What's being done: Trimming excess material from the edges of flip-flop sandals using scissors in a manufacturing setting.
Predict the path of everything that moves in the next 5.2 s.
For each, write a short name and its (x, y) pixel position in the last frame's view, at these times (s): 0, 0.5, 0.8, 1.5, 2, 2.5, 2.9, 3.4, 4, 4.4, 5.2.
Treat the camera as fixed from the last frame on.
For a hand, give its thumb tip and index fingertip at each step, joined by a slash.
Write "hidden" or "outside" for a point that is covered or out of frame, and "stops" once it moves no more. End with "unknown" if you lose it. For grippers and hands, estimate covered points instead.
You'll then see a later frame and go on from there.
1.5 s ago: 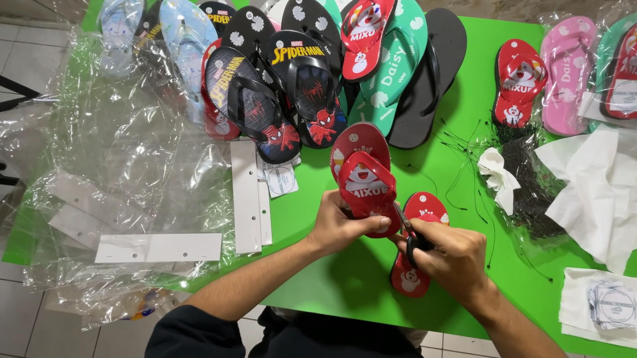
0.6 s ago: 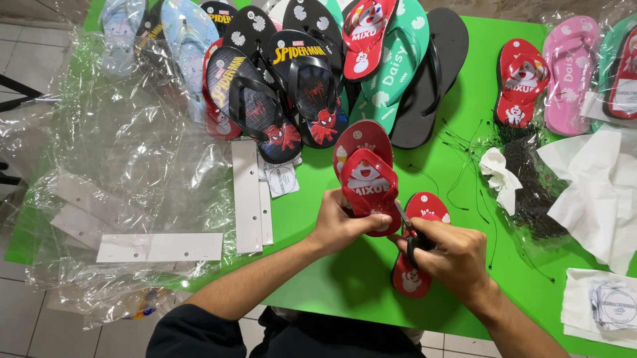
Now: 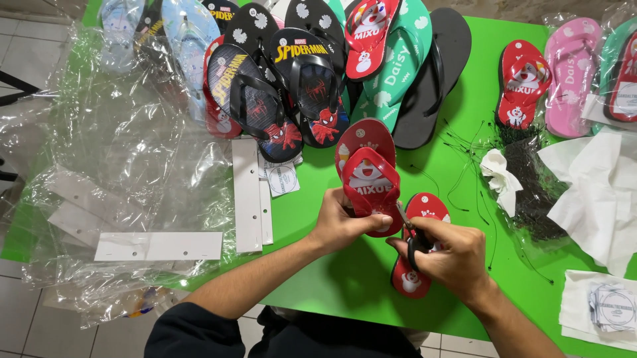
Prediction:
red Mixue flip-flop: (369, 178) (369, 178) (369, 177) (369, 177) (370, 179) (368, 179) (369, 179) (368, 179) (371, 178) (392, 200) (394, 208)
left hand: (390, 219)/(384, 213) (392, 220)/(388, 210) (391, 219)/(386, 211) (390, 218)/(385, 212) (390, 218)/(384, 214) (388, 221)/(390, 208) (390, 220)/(388, 208) (390, 219)/(386, 213) (375, 214)/(377, 187) (369, 225)/(389, 205) (365, 225)/(393, 209)
right hand: (392, 244)/(411, 227) (402, 239)/(411, 225) (394, 244)/(413, 227) (400, 240)/(409, 227) (402, 237)/(409, 224) (400, 239)/(414, 228) (393, 244)/(411, 226) (398, 235)/(410, 230) (397, 233)/(412, 220) (414, 233)/(421, 213) (416, 232)/(424, 224)

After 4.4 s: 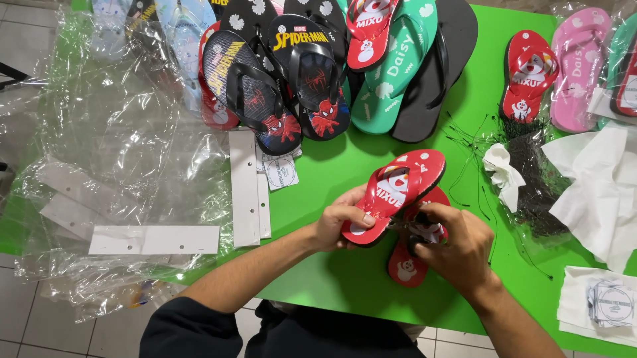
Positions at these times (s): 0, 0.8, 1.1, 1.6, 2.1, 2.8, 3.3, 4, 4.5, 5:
red Mixue flip-flop: (394, 195) (396, 203) (396, 208) (393, 205) (392, 204) (391, 181) (398, 136) (377, 119) (389, 139) (383, 148)
black-handled scissors: (418, 229) (416, 228) (418, 230) (416, 228) (416, 227) (424, 205) (433, 154) (429, 156) (448, 168) (424, 190)
left hand: (370, 221)/(391, 200) (366, 221)/(395, 204) (364, 219)/(398, 202) (362, 215)/(396, 189) (362, 214)/(396, 192) (363, 198)/(399, 160) (368, 158)/(399, 116) (368, 156)/(379, 115) (389, 184)/(393, 138) (399, 185)/(392, 155)
right hand: (415, 229)/(424, 209) (418, 228)/(427, 220) (423, 232)/(430, 226) (421, 231)/(427, 222) (424, 232)/(425, 222) (433, 208)/(429, 198) (442, 140)/(445, 157) (422, 156)/(437, 146) (421, 172)/(450, 158) (402, 193)/(422, 177)

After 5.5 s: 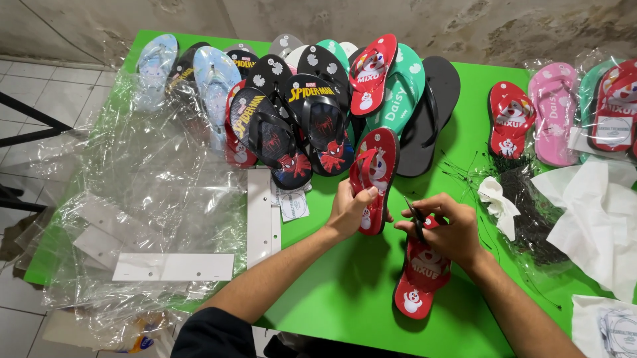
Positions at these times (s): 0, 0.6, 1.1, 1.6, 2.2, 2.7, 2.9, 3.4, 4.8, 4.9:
red Mixue flip-flop: (374, 180) (358, 169) (355, 171) (355, 175) stops
black-handled scissors: (417, 218) (415, 214) (403, 216) (400, 218) (399, 218) (401, 218) (400, 216) (406, 215) (401, 218) (401, 218)
left hand: (385, 191)/(384, 195) (358, 179)/(359, 173) (360, 186)/(356, 165) (362, 189)/(358, 174) (361, 188)/(359, 174) stops
right hand: (399, 222)/(414, 209) (398, 225)/(413, 210) (391, 230)/(408, 216) (389, 231)/(408, 221) (387, 229)/(405, 218) (404, 229)/(407, 216) (394, 227)/(409, 221) (395, 220)/(411, 213) (391, 226)/(408, 217) (391, 225)/(409, 217)

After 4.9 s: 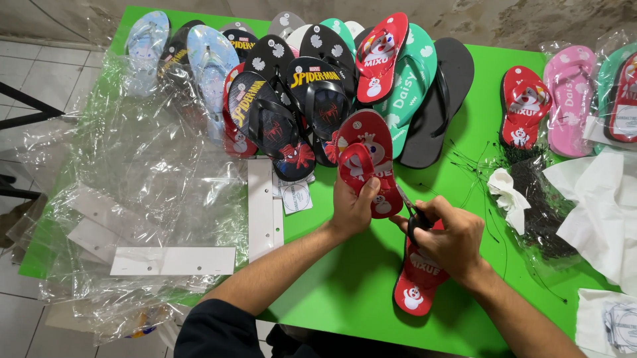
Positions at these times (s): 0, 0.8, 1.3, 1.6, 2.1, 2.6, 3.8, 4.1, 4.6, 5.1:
red Mixue flip-flop: (369, 163) (369, 163) (367, 162) (369, 165) (367, 164) (368, 163) (416, 227) (414, 227) (410, 212) (399, 202)
black-handled scissors: (412, 211) (414, 212) (411, 209) (411, 211) (412, 210) (413, 210) (452, 197) (453, 201) (454, 198) (457, 206)
left hand: (371, 177)/(368, 159) (375, 175)/(368, 158) (373, 176)/(368, 158) (376, 178)/(370, 163) (374, 177)/(367, 161) (377, 177)/(370, 160) (413, 206)/(419, 210) (406, 194)/(416, 185) (407, 206)/(419, 192) (390, 171)/(403, 191)
right hand: (400, 219)/(420, 210) (406, 220)/(421, 213) (399, 221)/(419, 210) (402, 220)/(419, 213) (400, 219)/(417, 211) (405, 217)/(419, 210) (429, 210)/(444, 186) (426, 213)/(447, 185) (428, 207)/(451, 185) (426, 224)/(450, 188)

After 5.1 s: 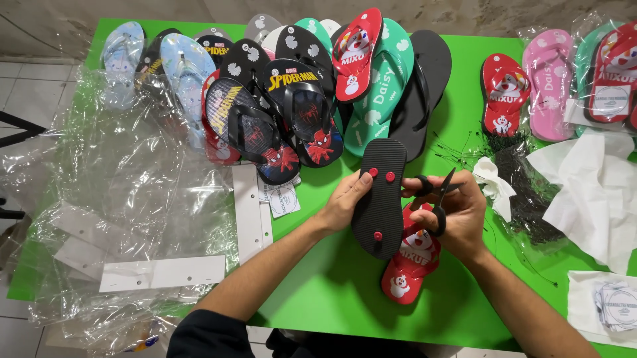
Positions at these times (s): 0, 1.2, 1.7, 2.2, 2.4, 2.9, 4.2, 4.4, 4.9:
red Mixue flip-flop: (380, 199) (369, 196) (370, 203) (379, 173) (383, 149) (371, 149) (355, 147) (358, 148) (362, 148)
black-handled scissors: (438, 199) (412, 198) (435, 184) (454, 175) (447, 176) (413, 193) (399, 204) (400, 201) (399, 197)
left hand: (370, 168)/(384, 187) (373, 186)/(385, 173) (374, 185)/(387, 175) (317, 143)/(393, 164) (310, 173)/(382, 163) (368, 172)/(373, 157) (378, 185)/(358, 153) stops
right hand: (408, 218)/(431, 181) (394, 214)/(403, 188) (409, 189)/(434, 168) (430, 176)/(456, 164) (424, 179)/(451, 170) (391, 204)/(407, 182) (383, 212)/(396, 192) (386, 207)/(396, 192) (387, 204)/(394, 190)

